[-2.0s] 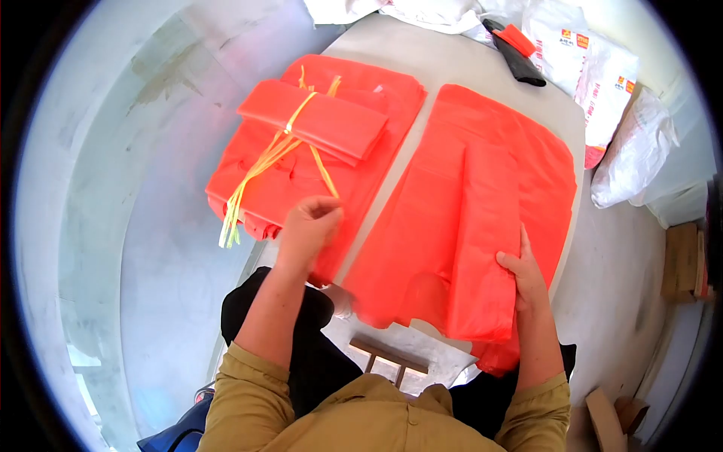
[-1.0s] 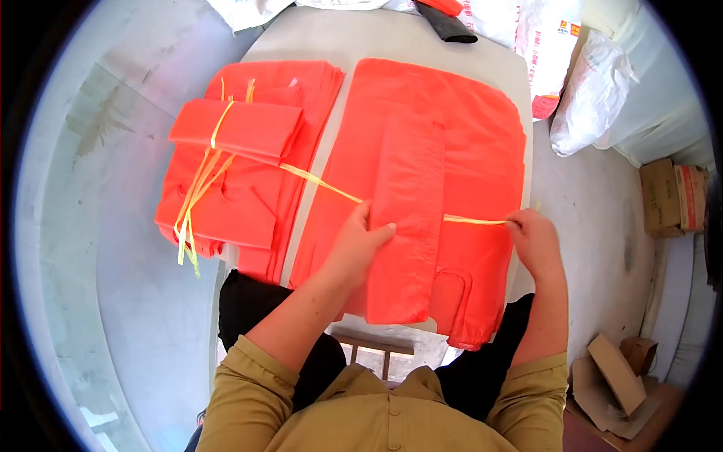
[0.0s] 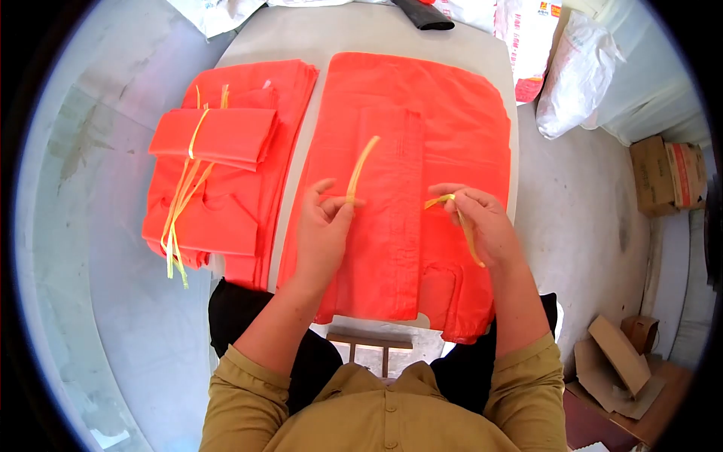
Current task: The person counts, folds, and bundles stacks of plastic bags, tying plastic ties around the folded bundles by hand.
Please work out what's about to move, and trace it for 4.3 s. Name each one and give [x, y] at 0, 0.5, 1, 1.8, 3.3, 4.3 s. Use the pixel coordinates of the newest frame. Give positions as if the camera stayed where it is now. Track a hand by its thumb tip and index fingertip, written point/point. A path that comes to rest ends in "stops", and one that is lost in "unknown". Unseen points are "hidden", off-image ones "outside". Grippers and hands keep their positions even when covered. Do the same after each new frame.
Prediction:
folded bundle of red plastic bags: [386, 210] [386, 210] [386, 210] [385, 213] [393, 209] [162, 267]
single yellow plastic tie: [429, 205] [421, 211] [401, 190] [367, 200] [376, 205] [152, 267]
left hand: [349, 203]/[346, 188] [363, 215]/[367, 206] [367, 216]/[368, 210] [373, 218]/[375, 212] [358, 204]/[359, 196] [155, 240]/[157, 238]
right hand: [458, 192]/[449, 210] [472, 178]/[445, 166] [407, 207]/[401, 180] [393, 224]/[379, 215] [415, 199]/[406, 180] [398, 320]/[406, 286]

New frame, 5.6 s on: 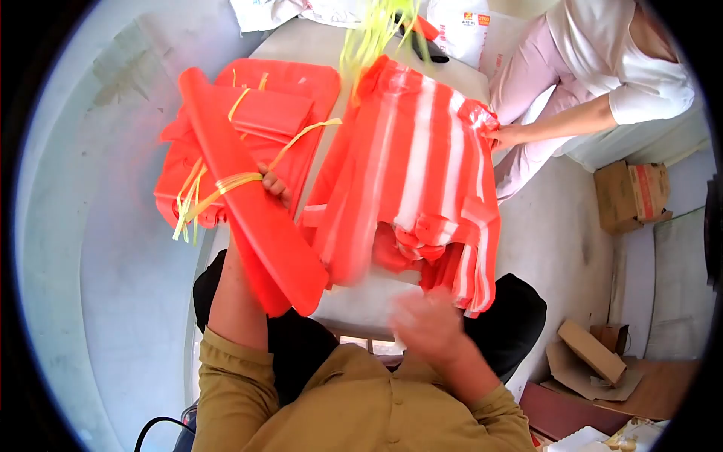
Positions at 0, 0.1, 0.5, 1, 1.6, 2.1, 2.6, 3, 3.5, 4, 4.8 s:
folded bundle of red plastic bags: [243, 190] [260, 185] [293, 189] [300, 196] [291, 186] [377, 181] [425, 171] [430, 177] stops
single yellow plastic tie: [237, 181] [257, 176] [292, 185] [301, 193] [290, 185] [379, 180] [433, 165] [433, 168] [435, 175] [427, 180] [430, 184]
stack of red-and-white striped plastic bags: [409, 181] [409, 181] [411, 181] [414, 183] [423, 178] [464, 153] stops
left hand: [248, 175]/[258, 173] [262, 173]/[276, 168] [277, 167]/[306, 173] [283, 174]/[325, 177] [296, 169]/[309, 169] [351, 145]/[372, 151] [401, 147]/[412, 156] [411, 172]/[399, 179] [404, 180]/[393, 171] [401, 178]/[396, 173] [420, 198]/[429, 183]
right hand: [398, 325]/[394, 314] [468, 266]/[479, 239] [476, 234]/[483, 219] [487, 226]/[499, 201] [502, 250]/[479, 235] [468, 248]/[460, 222] [453, 187]/[453, 164] [462, 168]/[458, 169] [446, 170]/[438, 178] [433, 177]/[425, 184] [415, 189]/[410, 177]

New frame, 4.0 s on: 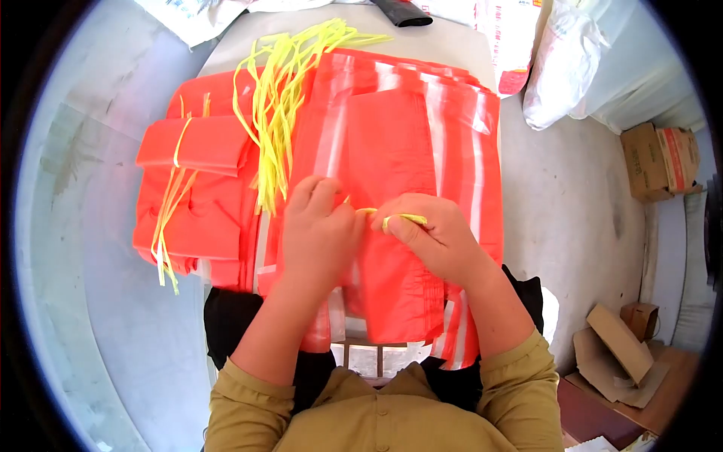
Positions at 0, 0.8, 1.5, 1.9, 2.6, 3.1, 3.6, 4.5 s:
folded bundle of red plastic bags: [395, 215] [399, 213] [400, 216] [398, 214] [399, 216] [398, 218] [360, 219] [385, 239]
single yellow plastic tie: [390, 217] [380, 231] [358, 201] [370, 199] [361, 216] [371, 217] [328, 225] [288, 310]
left hand: [357, 213]/[348, 210] [368, 261]/[378, 240] [362, 216]/[358, 213] [368, 228]/[362, 225] [354, 211]/[354, 207] [357, 238]/[352, 212] [286, 217]/[347, 212] [316, 259]/[330, 225]
right hand: [392, 219]/[384, 228] [374, 231]/[365, 215] [376, 231]/[365, 214] [380, 225]/[368, 205] [384, 223]/[373, 218] [427, 210]/[437, 158] [387, 261]/[399, 169] [377, 359]/[389, 317]

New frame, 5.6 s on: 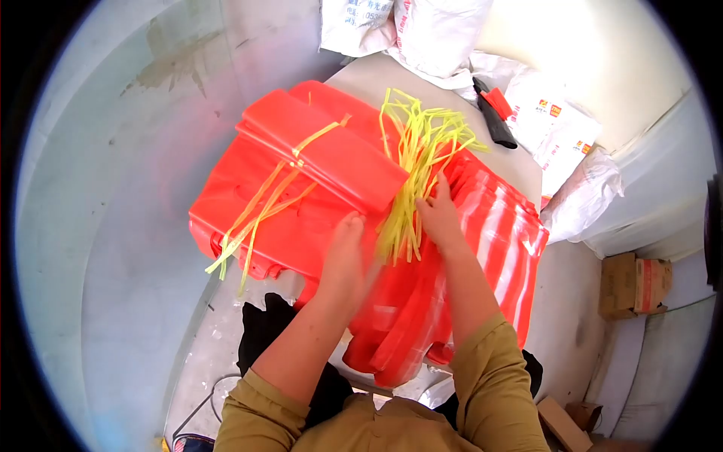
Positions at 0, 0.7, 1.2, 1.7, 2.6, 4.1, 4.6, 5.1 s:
bunch of yellow plastic ties: [418, 164] [419, 162] [444, 164] [328, 155] [305, 155] stops
stack of red-and-white striped plastic bags: [474, 249] [474, 249] [474, 249] [474, 249] [474, 249] [466, 282] [464, 279] [454, 271]
left hand: [350, 217]/[359, 214] [349, 212]/[359, 210] [351, 215]/[365, 212] [325, 233]/[353, 224] [286, 220]/[311, 217] [443, 282]/[440, 255] [441, 297]/[445, 262] [441, 305]/[451, 267]
right hand: [414, 197]/[437, 170] [403, 187]/[438, 159] [433, 179]/[441, 164] [302, 169]/[324, 149] [358, 174]/[357, 176] [526, 329]/[541, 312] [517, 322]/[533, 298] [445, 204]/[454, 177]

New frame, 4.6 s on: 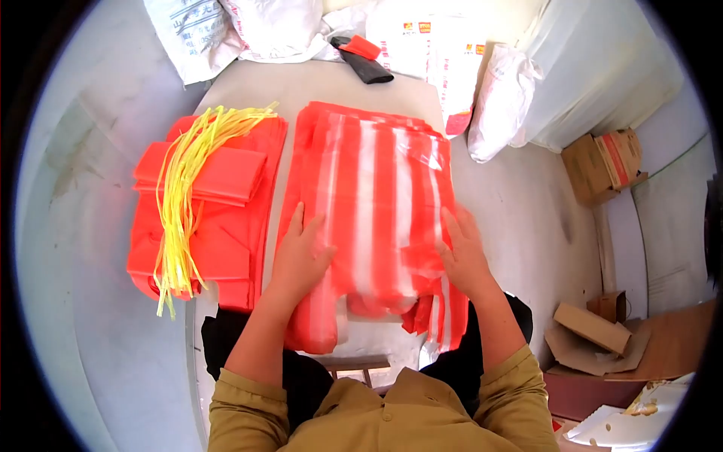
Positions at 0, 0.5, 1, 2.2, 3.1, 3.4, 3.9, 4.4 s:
left hand: [330, 249]/[321, 215] [336, 258]/[330, 217] [333, 254]/[326, 212] [332, 251]/[327, 207] [394, 288]/[408, 265] [390, 273]/[395, 261] [392, 270]/[384, 236] [372, 266]/[379, 250]
right hand: [438, 244]/[445, 211] [310, 162]/[311, 134] [310, 153]/[311, 127] [429, 149]/[437, 125] [469, 281]/[471, 260] [446, 228]/[443, 214] [406, 263]/[411, 257] [410, 253]/[413, 253]

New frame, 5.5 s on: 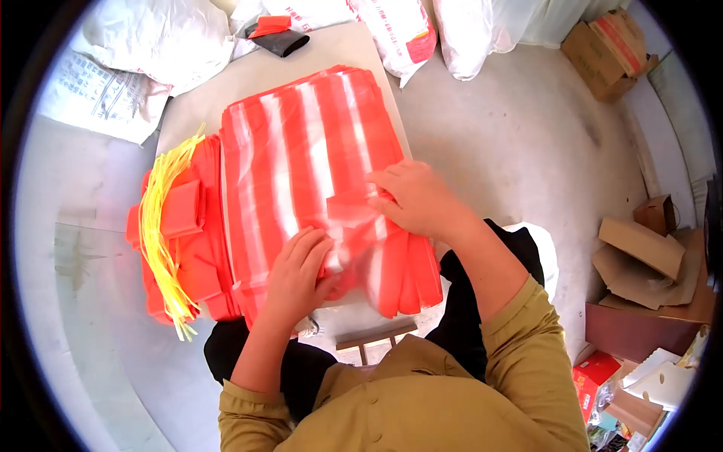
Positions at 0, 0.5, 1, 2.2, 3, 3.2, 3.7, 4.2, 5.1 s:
stack of red-and-white striped plastic bags: [322, 192] [329, 194] [328, 193] [323, 197] [322, 196] [323, 194] [326, 195] [337, 200] [332, 178]
left hand: [332, 277]/[329, 242] [345, 287]/[340, 239] [344, 274]/[341, 238] [335, 263]/[339, 239] [341, 275]/[347, 241] [357, 287]/[366, 250] [369, 265]/[372, 232] [397, 312]/[409, 283] [348, 204]/[340, 173]
right hand: [375, 197]/[371, 175] [392, 211]/[378, 188] [421, 221]/[397, 204] [387, 222]/[377, 199] [390, 228]/[377, 216] [379, 234]/[376, 233] [371, 211]/[358, 188] [423, 213]/[384, 241] [385, 116]/[386, 98]

